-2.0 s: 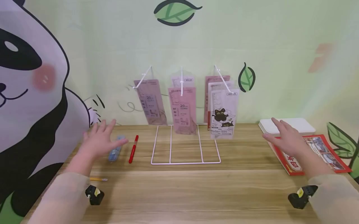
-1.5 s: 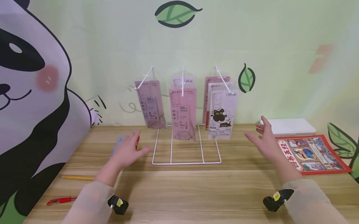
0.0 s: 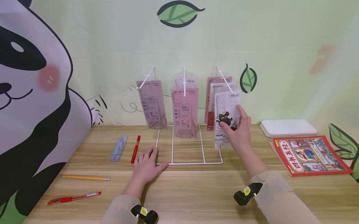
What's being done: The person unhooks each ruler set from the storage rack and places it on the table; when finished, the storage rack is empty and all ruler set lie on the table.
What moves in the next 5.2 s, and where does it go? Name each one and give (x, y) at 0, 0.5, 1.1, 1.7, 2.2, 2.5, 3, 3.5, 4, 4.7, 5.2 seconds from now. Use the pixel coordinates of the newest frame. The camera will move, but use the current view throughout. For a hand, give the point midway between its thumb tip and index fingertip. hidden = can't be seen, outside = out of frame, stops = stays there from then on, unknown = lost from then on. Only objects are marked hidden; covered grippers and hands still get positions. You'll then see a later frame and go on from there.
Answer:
white ruler set with black cats: (227, 119) (232, 124) (241, 129) (259, 128) (257, 141) (256, 144) (257, 146) (256, 146) (257, 145) (263, 146) (263, 146)
red and white ruler set: (213, 107) (213, 107) (213, 107) (213, 107) (213, 107) (213, 107) (213, 107) (213, 107) (213, 107) (213, 107) (220, 107)
right hand: (224, 114) (228, 118) (235, 122) (253, 120) (250, 130) (247, 133) (249, 138) (246, 137) (243, 139) (224, 109) (219, 107)

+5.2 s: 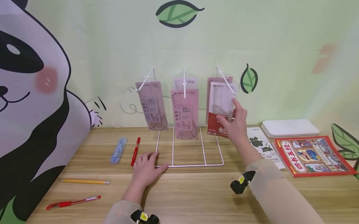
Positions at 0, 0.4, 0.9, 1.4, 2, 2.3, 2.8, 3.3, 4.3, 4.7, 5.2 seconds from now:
red and white ruler set: (221, 110) (227, 115) (237, 122) (249, 126) (258, 141) (250, 147) (242, 150) (238, 149) stops
pink ruler set: (209, 100) (209, 100) (209, 100) (209, 100) (209, 100) (209, 100) (209, 100) (209, 100) (209, 100) (216, 100) (222, 103)
right hand: (220, 108) (224, 108) (234, 114) (246, 117) (250, 128) (242, 134) (233, 136) (230, 138) (218, 104) (215, 103) (218, 99)

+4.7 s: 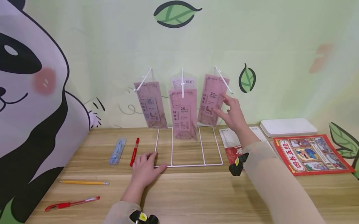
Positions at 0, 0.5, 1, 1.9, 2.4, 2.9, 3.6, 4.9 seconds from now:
pink ruler set: (213, 101) (218, 104) (222, 114) (229, 124) (235, 131) (240, 134) (255, 138) (303, 165)
right hand: (213, 103) (216, 99) (220, 102) (226, 110) (232, 117) (237, 120) (254, 121) (307, 146)

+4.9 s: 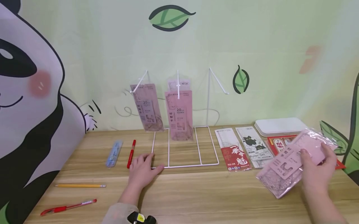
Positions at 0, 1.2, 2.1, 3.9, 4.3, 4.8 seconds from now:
pink ruler set: (296, 163) (315, 183) hidden hidden (315, 188) (315, 188)
right hand: (299, 144) (329, 168) unknown

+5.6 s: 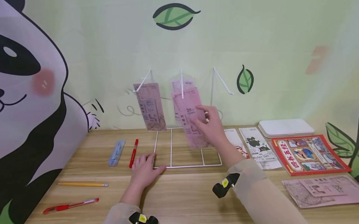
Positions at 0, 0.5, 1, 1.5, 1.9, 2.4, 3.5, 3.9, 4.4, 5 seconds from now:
pink ruler set: (190, 118) (194, 126) (194, 131) (203, 142) (211, 149) (222, 156) (236, 176) (238, 183) (238, 187) (237, 188)
right hand: (191, 113) (194, 116) (196, 121) (201, 129) (208, 134) (219, 139) (240, 161) (246, 171) (247, 178) (242, 172)

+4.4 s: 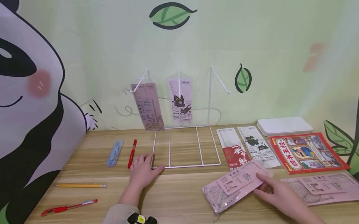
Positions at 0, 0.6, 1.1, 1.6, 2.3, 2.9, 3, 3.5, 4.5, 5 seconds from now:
pink ruler set: (237, 186) (236, 188) (239, 195) (242, 192) (233, 193) stops
white ruler set with black cats: (181, 101) (181, 101) (181, 101) (181, 101) (181, 101) (181, 101) (181, 101) (183, 105) (191, 117) (195, 125)
right hand: (246, 177) (241, 172) (242, 177) (244, 178) (219, 139) (187, 104) (185, 103) (183, 100) (191, 105) (193, 111)

